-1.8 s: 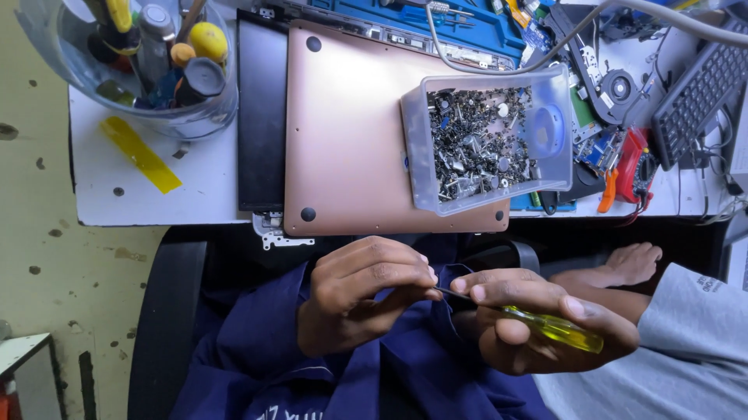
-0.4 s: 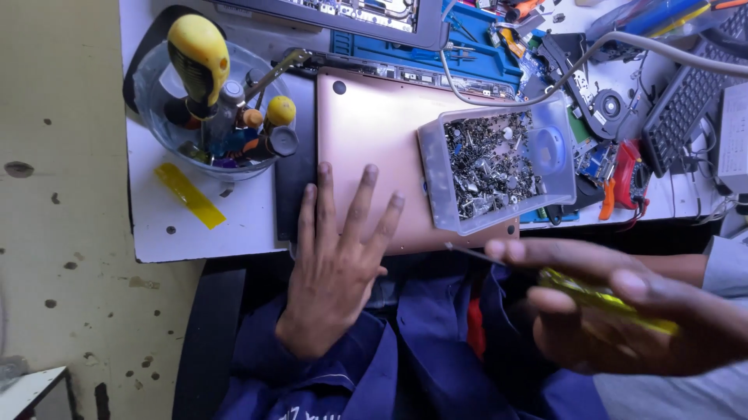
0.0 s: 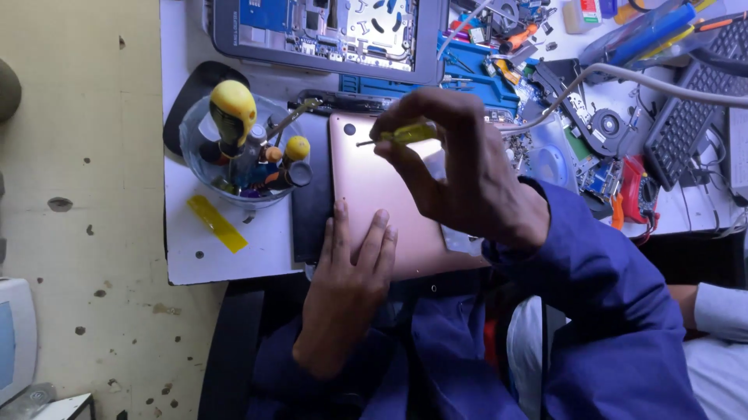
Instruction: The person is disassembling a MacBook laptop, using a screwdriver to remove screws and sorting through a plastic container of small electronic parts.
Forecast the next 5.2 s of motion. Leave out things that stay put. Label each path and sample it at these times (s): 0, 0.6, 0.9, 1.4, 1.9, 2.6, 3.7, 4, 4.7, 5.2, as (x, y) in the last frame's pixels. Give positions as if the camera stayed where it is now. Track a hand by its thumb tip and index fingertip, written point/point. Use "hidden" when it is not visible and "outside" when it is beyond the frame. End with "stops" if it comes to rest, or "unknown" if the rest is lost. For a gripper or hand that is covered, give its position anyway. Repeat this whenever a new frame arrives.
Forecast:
yellow-handled screwdriver: (403, 135) (348, 69) (347, 70) (358, 73) (350, 81) (351, 84) (349, 85) (350, 84) (341, 87) (372, 86)
left hand: (380, 253)/(391, 228) (368, 249)/(378, 229) (403, 297)/(379, 219) (392, 205)/(348, 134) (381, 195)/(348, 138) stops
right hand: (381, 146)/(404, 112) (338, 85)/(350, 48) (337, 82)/(351, 48) (347, 82)/(364, 52) (347, 89)/(359, 58) (350, 90)/(366, 67) (335, 90)/(356, 95) (327, 86)/(357, 92) (338, 96)/(358, 98) (346, 100)/(368, 97)

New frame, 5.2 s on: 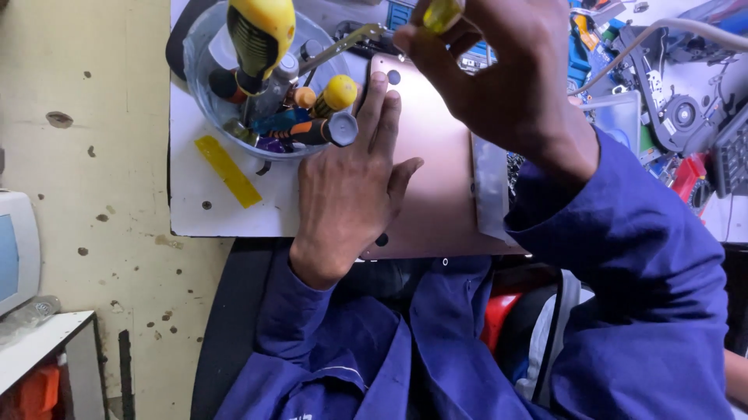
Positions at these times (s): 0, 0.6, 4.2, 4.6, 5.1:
yellow-handled screwdriver: (437, 19) outside (686, 150) (742, 118) (725, 141)
clear plastic container of screws: (567, 156) (567, 156) (519, 169) (530, 161) (533, 167)
left hand: (420, 159)/(389, 92) (518, 261)/(496, 215) (504, 269)/(517, 242) (506, 231)/(520, 228) (536, 242)/(528, 226)
right hand: (400, 33)/(430, 33) outside/(743, 197) (674, 159)/(665, 146) (738, 112)/(724, 97) (722, 137)/(701, 114)

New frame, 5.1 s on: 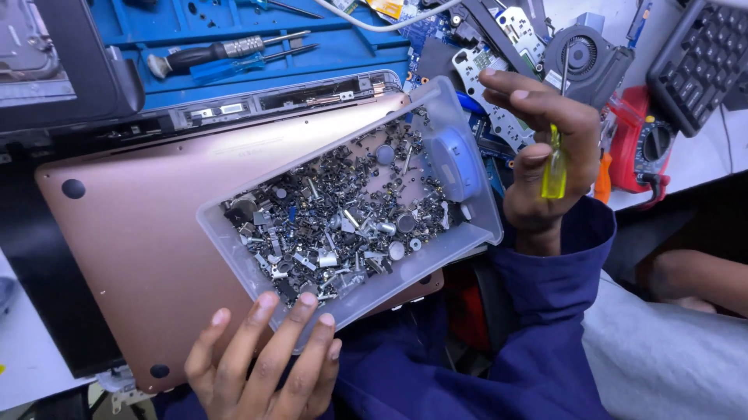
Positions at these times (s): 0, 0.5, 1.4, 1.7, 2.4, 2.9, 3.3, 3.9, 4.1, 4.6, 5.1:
yellow-handled screwdriver: (556, 146) (553, 187) (546, 169) (546, 168) (544, 172) (543, 176) stops
left hand: (330, 347)/(330, 317) outside/(473, 375) (449, 288)/(421, 166) (447, 304)/(401, 190) (445, 278)/(427, 164) (346, 223)/(356, 220) (374, 220)/(399, 197) (363, 246)/(382, 215) (380, 259)/(373, 212) (378, 215)/(380, 208) (378, 214)/(372, 215)
right hand: (539, 149)/(527, 101) (527, 176)/(514, 132) (524, 160)/(505, 130) (525, 159)/(507, 131) (522, 161)/(502, 135) stops

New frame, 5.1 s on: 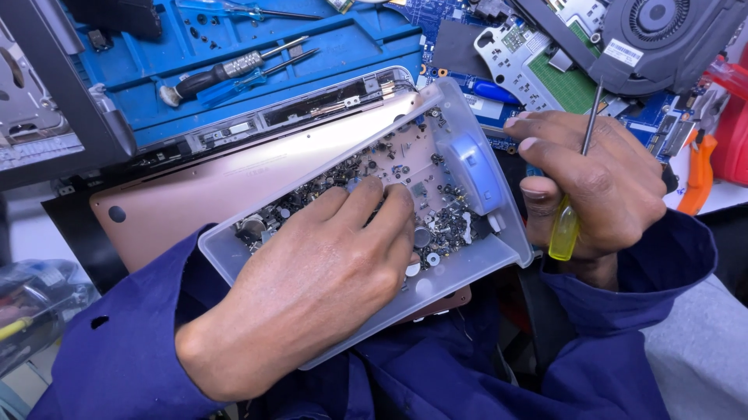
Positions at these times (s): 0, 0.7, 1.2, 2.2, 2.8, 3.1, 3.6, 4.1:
left hand: (384, 235)/(381, 234) (386, 232)/(373, 244) (412, 216)/(400, 225) (414, 196)/(405, 211) (452, 257)/(451, 257) (450, 241)/(452, 229) (453, 259)/(458, 230) (409, 215)/(453, 209)

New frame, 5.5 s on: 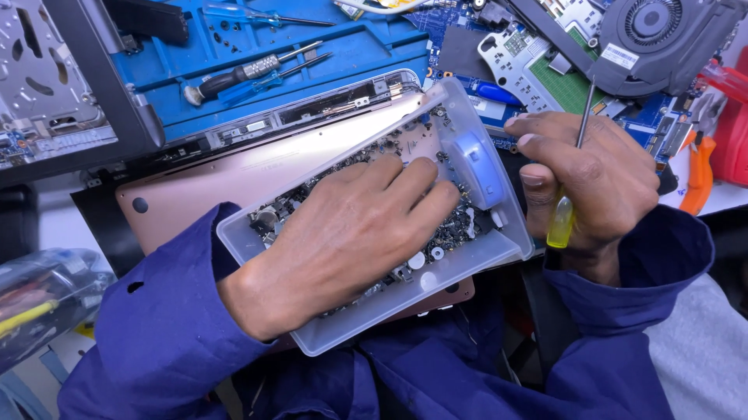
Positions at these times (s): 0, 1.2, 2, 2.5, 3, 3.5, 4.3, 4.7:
yellow-handled screwdriver: (568, 192) (564, 182) (590, 194) (564, 207) stops
left hand: (410, 183)/(424, 205) (455, 236)/(452, 228) (457, 208)/(439, 211) (453, 235)/(466, 213) (451, 216)/(455, 201) (451, 172)/(442, 178) (430, 179)/(430, 173) (437, 186)/(448, 148)
right hand: (538, 171)/(523, 142) (537, 167)/(523, 143) (555, 202)/(544, 172) (534, 244)/(508, 176) (532, 237)/(508, 174) (538, 232)/(511, 177) (541, 229)/(517, 184) (542, 233)/(518, 179)

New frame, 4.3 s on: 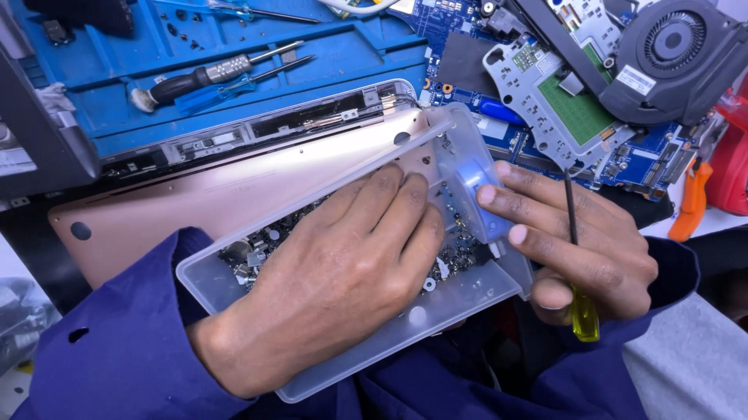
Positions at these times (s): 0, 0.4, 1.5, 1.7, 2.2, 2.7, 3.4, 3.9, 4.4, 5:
yellow-handled screwdriver: (579, 274) (577, 269) (576, 274) (575, 271) (570, 271) (566, 263) (570, 266) (567, 265) (563, 267) (558, 266)
clear plastic container of screws: (362, 251) (361, 245) (359, 247) (357, 247) (350, 247) (348, 246) (348, 246) (344, 249) stops
left hand: (421, 217)/(421, 209) (429, 226)/(442, 182) (437, 231)/(459, 204) (429, 227)/(457, 200) (451, 293)/(472, 258) (455, 263)/(437, 264) (452, 269)/(451, 248) (442, 276)/(468, 239) (441, 272)/(445, 249) (431, 258)/(442, 222)
right hand: (550, 295)/(520, 233) (549, 294)/(521, 225) (546, 292)/(520, 233) (546, 290)/(520, 230) (544, 290)/(515, 228) (543, 279)/(511, 224) (547, 285)/(517, 228) (545, 286)/(517, 231) (545, 288)/(518, 234) (535, 285)/(511, 232)

